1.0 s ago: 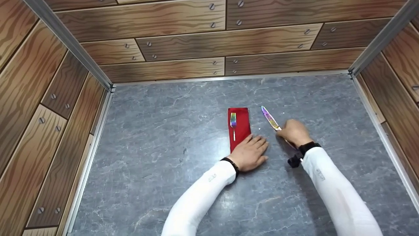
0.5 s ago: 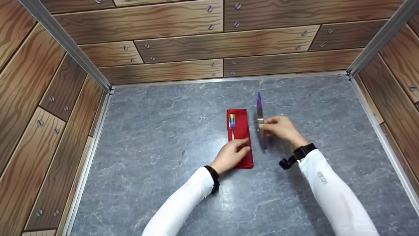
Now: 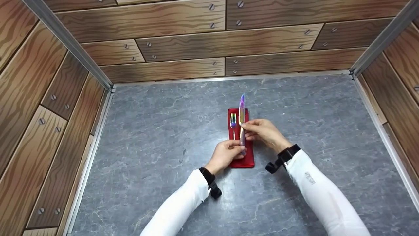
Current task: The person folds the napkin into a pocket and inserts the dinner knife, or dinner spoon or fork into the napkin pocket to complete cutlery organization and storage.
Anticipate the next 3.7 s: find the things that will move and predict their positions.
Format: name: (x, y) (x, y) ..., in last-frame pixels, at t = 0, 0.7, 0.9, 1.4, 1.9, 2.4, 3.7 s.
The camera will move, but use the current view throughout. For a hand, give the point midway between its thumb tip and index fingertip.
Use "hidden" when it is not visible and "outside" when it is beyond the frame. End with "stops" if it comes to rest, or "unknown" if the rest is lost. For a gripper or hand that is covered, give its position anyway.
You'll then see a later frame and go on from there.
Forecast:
iridescent dinner knife: (242, 125) (242, 125) (246, 118) (251, 106) (245, 111) (242, 129) hidden
left hand: (250, 148) (247, 150) (246, 151) (247, 176) (247, 176) unknown
right hand: (247, 130) (248, 130) (252, 123) (257, 111) (251, 116) (249, 133) unknown

